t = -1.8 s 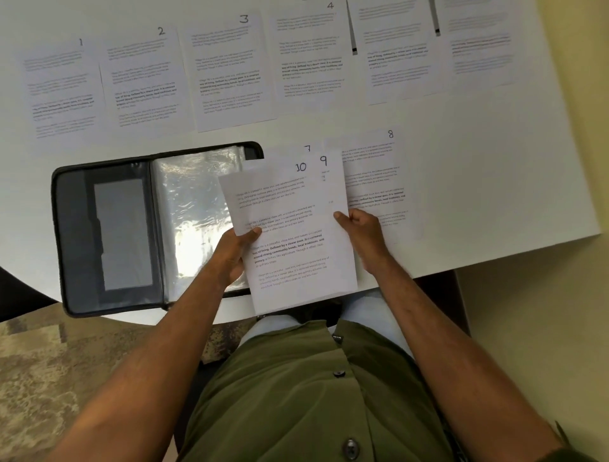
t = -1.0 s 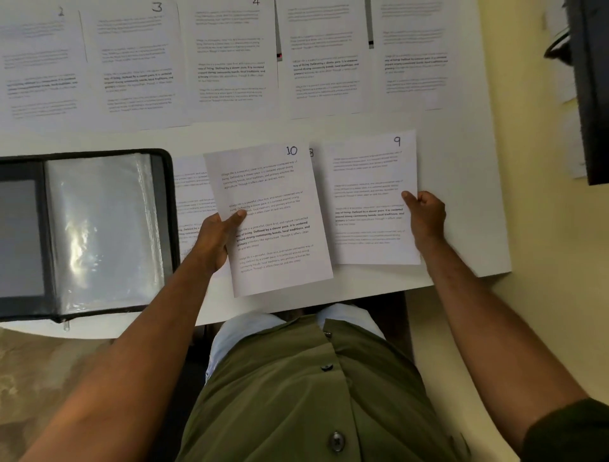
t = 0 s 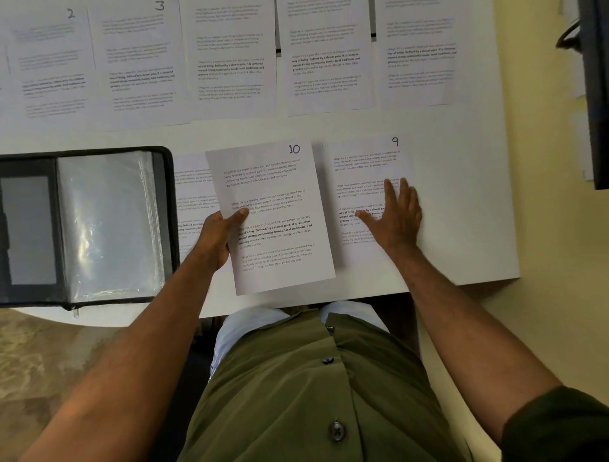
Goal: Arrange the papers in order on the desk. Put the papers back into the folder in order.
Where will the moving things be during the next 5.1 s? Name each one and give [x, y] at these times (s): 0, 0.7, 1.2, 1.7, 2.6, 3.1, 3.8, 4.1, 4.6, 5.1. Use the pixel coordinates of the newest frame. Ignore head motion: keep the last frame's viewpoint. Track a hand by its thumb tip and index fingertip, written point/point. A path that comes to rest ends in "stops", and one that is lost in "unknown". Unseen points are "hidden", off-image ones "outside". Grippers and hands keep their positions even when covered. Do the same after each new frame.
printed sheet numbered 10: [272, 216] [311, 215] [368, 208] [419, 197] [454, 192] [459, 191] [462, 193] [460, 188] stops
left hand: [248, 214]/[249, 211] [288, 212]/[286, 209] [332, 203]/[332, 209] [356, 197]/[352, 187] [347, 229]/[343, 192] [346, 230]/[343, 192] [346, 229]/[343, 191] [341, 217]/[331, 182] [220, 227]/[200, 197] [120, 242]/[106, 216]
right hand: [359, 214]/[390, 184] [354, 206]/[359, 198] [425, 204]/[429, 191] [480, 199]/[478, 189] [431, 217]/[453, 184] [433, 217]/[455, 183] [433, 216]/[457, 184] [408, 201]/[432, 176] [302, 191]/[318, 163] [192, 192]/[208, 163]

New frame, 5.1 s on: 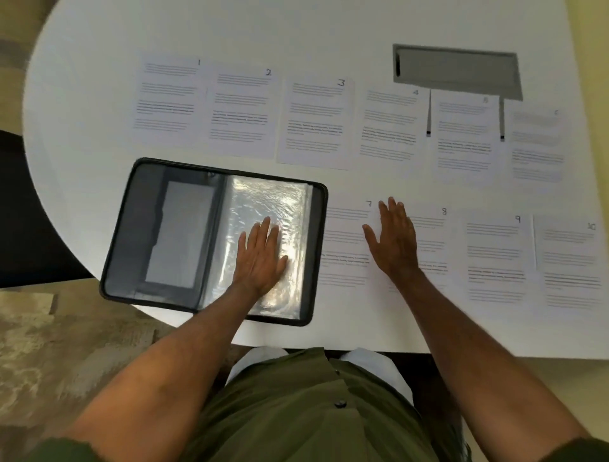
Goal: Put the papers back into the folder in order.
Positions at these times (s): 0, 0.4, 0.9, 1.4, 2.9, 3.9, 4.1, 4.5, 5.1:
printed sheet numbered 1: [167, 98] [167, 98] [167, 98] [167, 98] [165, 92] [217, 125] [232, 154] [256, 202] [294, 238]
left hand: [284, 259]/[271, 234] [243, 239]/[222, 213] [187, 199]/[167, 172] [138, 155]/[121, 133] [154, 112]/[135, 96] [169, 110]/[174, 121] [194, 146]/[204, 156] [217, 202]/[224, 202] [248, 233]/[253, 237]
right hand: [368, 228]/[385, 206] [329, 210]/[341, 186] [260, 176]/[272, 153] [191, 134]/[209, 115] [161, 78]/[179, 52] [234, 113]/[236, 112] [254, 145]/[255, 142] [281, 194]/[284, 188] [311, 238]/[317, 230]

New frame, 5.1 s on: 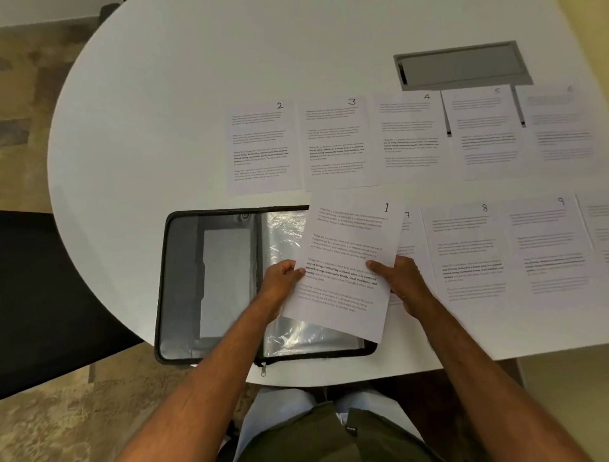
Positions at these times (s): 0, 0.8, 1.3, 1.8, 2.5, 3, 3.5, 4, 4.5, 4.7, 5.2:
printed sheet numbered 1: [344, 265] [370, 258] [385, 200] [357, 149] [324, 149] [316, 160] [316, 162] [316, 163] [314, 166] [312, 168] [303, 189]
clear plastic sleeve: [300, 291] [300, 291] [309, 268] [307, 266] [308, 265] [310, 267] [310, 269] stops
left hand: [301, 270]/[306, 273] [295, 242]/[293, 219] [296, 221]/[297, 219] [294, 220]/[297, 225] [301, 212]/[302, 217] [302, 208]/[305, 212] [293, 210]/[289, 214] [267, 197]/[270, 200] [266, 201]/[267, 205] [268, 206]/[266, 211] [270, 195]/[266, 204]
right hand: [368, 263]/[370, 254] [392, 267]/[397, 257] [399, 223]/[403, 218] [365, 174]/[370, 172] [343, 169]/[346, 162] [336, 175]/[337, 168] [336, 176]/[335, 171] [335, 175]/[334, 170] [335, 174]/[333, 169] [335, 173]/[332, 168] [326, 192]/[323, 187]

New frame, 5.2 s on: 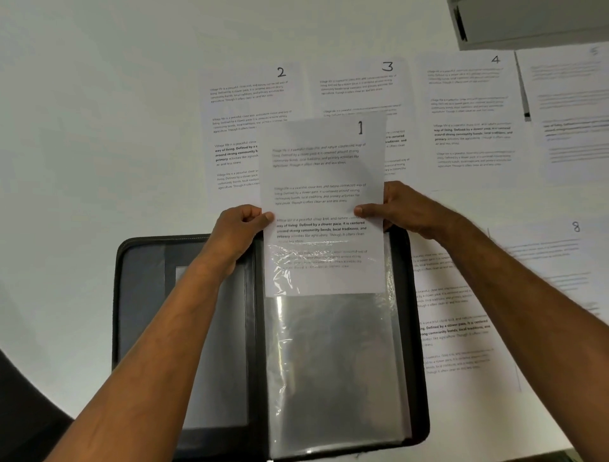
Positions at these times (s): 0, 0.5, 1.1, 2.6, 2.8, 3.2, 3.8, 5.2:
printed sheet numbered 1: [324, 208] [320, 230] [322, 260] [325, 320] [325, 331] [322, 339] [326, 338] [324, 354]
left hand: [271, 214]/[266, 227] [272, 217]/[263, 230] [271, 216]/[266, 227] [284, 234]/[285, 230] [291, 245]/[286, 241] [288, 248]/[284, 243] [290, 244]/[284, 241] [287, 271]/[274, 239]
right hand: [357, 211]/[350, 202] [347, 211]/[345, 207] [345, 217]/[344, 202] [335, 236]/[326, 232] [334, 243]/[324, 240] [327, 243]/[319, 244] [323, 262]/[326, 250] [345, 284]/[381, 240]

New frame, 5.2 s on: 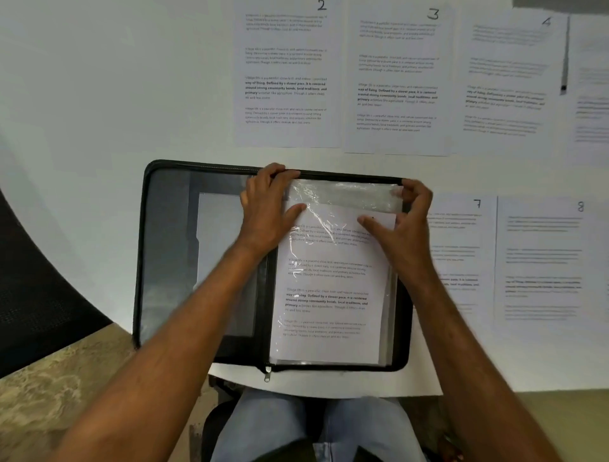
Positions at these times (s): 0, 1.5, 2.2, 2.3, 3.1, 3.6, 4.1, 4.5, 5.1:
printed sheet numbered 1: [330, 284] [213, 280] [219, 274] stops
printed sheet numbered 2: [286, 71] [286, 71] [286, 71] [286, 71] [286, 71] [286, 71] [292, 70] [298, 68] [289, 66]
clear plastic sleeve: [335, 274] [214, 271] [218, 266] stops
left hand: [304, 210]/[296, 178] [165, 233]/[173, 250] [198, 257]/[179, 229] [214, 253]/[205, 225] [264, 124]/[239, 99] [264, 87]/[243, 97] [283, 99]/[254, 81] [261, 57]/[254, 72] [256, 91]/[265, 78]
right hand: [358, 226]/[398, 189] [209, 279]/[202, 265] [333, 242]/[325, 217] [343, 237]/[337, 211] [317, 130]/[339, 97] [295, 124]/[323, 94] [296, 121]/[323, 93] [306, 112]/[322, 92] [312, 114]/[321, 91]

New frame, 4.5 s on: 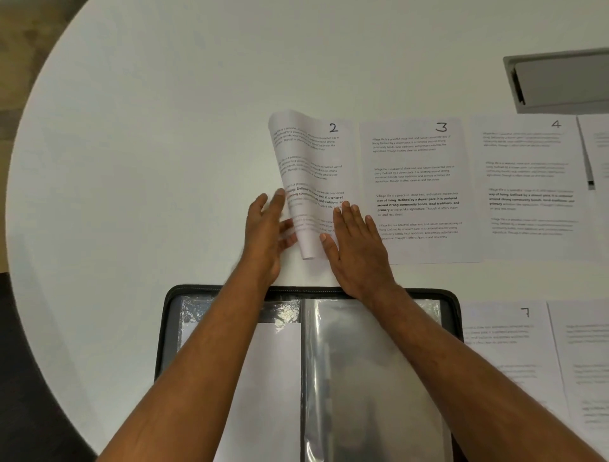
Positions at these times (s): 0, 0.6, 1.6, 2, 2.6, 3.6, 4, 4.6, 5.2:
printed sheet numbered 2: [316, 187] [307, 188] [401, 268] [445, 296] [505, 295] [474, 241] [479, 213] [452, 199] [408, 217]
clear plastic sleeve: [376, 385] [376, 385] [376, 385] [376, 385] [372, 404] [372, 405] [375, 409] stops
left hand: [282, 191]/[274, 197] [277, 218]/[286, 206] [345, 304]/[348, 294] [350, 319]/[362, 304] [335, 332]/[341, 331] [352, 336]/[358, 336] [369, 334]/[377, 318] [375, 312]/[379, 315] [375, 311]/[378, 309]
right hand: [328, 235]/[341, 208] [334, 234]/[340, 208] [427, 297]/[431, 278] [473, 326]/[477, 312] [529, 331]/[525, 325] [487, 288]/[480, 278] [461, 266]/[469, 250] [436, 259]/[444, 241] [424, 275]/[423, 256]

